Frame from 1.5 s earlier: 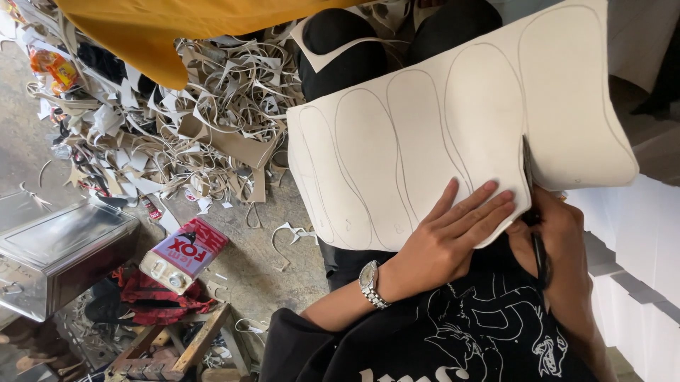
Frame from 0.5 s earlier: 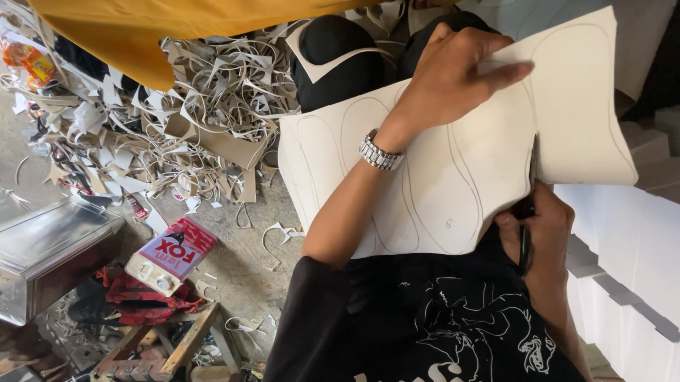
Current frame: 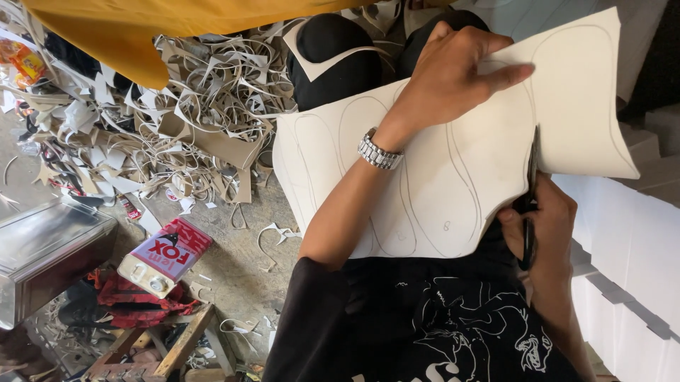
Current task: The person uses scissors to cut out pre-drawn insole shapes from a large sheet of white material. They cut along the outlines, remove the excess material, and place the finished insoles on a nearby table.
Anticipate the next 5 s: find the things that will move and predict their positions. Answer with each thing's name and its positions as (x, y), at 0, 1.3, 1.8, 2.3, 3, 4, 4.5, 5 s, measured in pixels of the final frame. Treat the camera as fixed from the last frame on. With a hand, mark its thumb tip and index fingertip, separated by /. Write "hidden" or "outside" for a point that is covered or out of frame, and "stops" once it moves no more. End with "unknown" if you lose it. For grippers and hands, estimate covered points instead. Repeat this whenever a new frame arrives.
black-handled scissors: (530, 197) (533, 181) (541, 175) (545, 165) (545, 158) (541, 131) (540, 119) (563, 149)
large white sheet with insole outlines: (430, 170) (424, 167) (424, 168) (420, 170) (417, 173) (416, 173) (412, 174) (389, 176)
white insole piece: (582, 98) (578, 83) (579, 81) (579, 76) (576, 60) (572, 37) (574, 31) (620, 10)
left hand: (532, 68)/(478, 76) (531, 70)/(470, 68) (533, 64)/(490, 76) (531, 56)/(532, 55) (528, 40)/(511, 78) (502, 33)/(537, 25) (521, 37)/(552, 26) outside
right hand: (503, 210)/(521, 200) (506, 187)/(537, 195) (507, 180)/(549, 192) (509, 180)/(554, 184) (510, 165)/(545, 168) (501, 132)/(554, 148) (498, 121)/(543, 134) (521, 154)/(552, 157)

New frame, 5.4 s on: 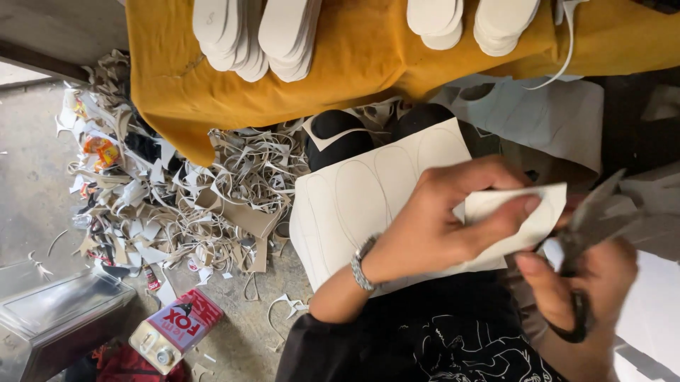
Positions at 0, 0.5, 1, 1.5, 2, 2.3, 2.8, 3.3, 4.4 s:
black-handled scissors: (574, 249) (478, 264) (470, 273) (475, 271) (482, 271) (488, 272) (498, 274) (497, 272) (495, 266)
white insole piece: (512, 221) (403, 244) (410, 244) (414, 251) (423, 259) (426, 264) (429, 266) (423, 268) (415, 276)
left hand: (524, 208)/(520, 202) (415, 232)/(403, 254) (425, 232)/(412, 254) (429, 240)/(406, 277) (437, 248)/(423, 275) (439, 258)/(435, 275) (442, 269)/(447, 263) (440, 271)/(445, 271) (437, 276)/(410, 279)
right hand: (531, 254)/(537, 240) (449, 286)/(458, 260) (437, 291)/(470, 278) (438, 296)/(474, 278) (447, 301)/(466, 262) (450, 302)/(470, 258) (455, 303)/(496, 276) (455, 297)/(501, 275) (453, 296)/(503, 267)

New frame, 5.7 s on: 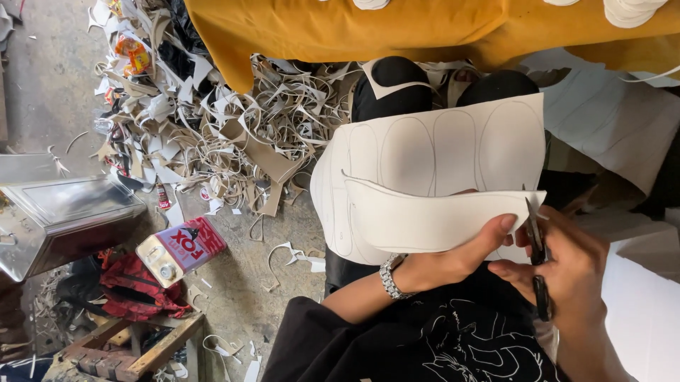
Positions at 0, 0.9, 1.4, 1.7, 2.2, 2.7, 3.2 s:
white insole piece: (436, 221) (417, 204) (405, 186) (412, 174) (410, 160) (417, 160) (416, 156)
left hand: (489, 229)/(502, 223) (467, 225)/(498, 225) (450, 218)/(491, 227) (444, 220)/(486, 236) (471, 221)/(469, 228) (479, 222)/(474, 228) (465, 207)/(468, 219)
right hand: (490, 267)/(523, 243) (499, 284)/(526, 247) (498, 283)/(531, 241) (493, 286)/(530, 254) (493, 293)/(516, 243) (483, 278)/(519, 252) (479, 283)/(519, 251)

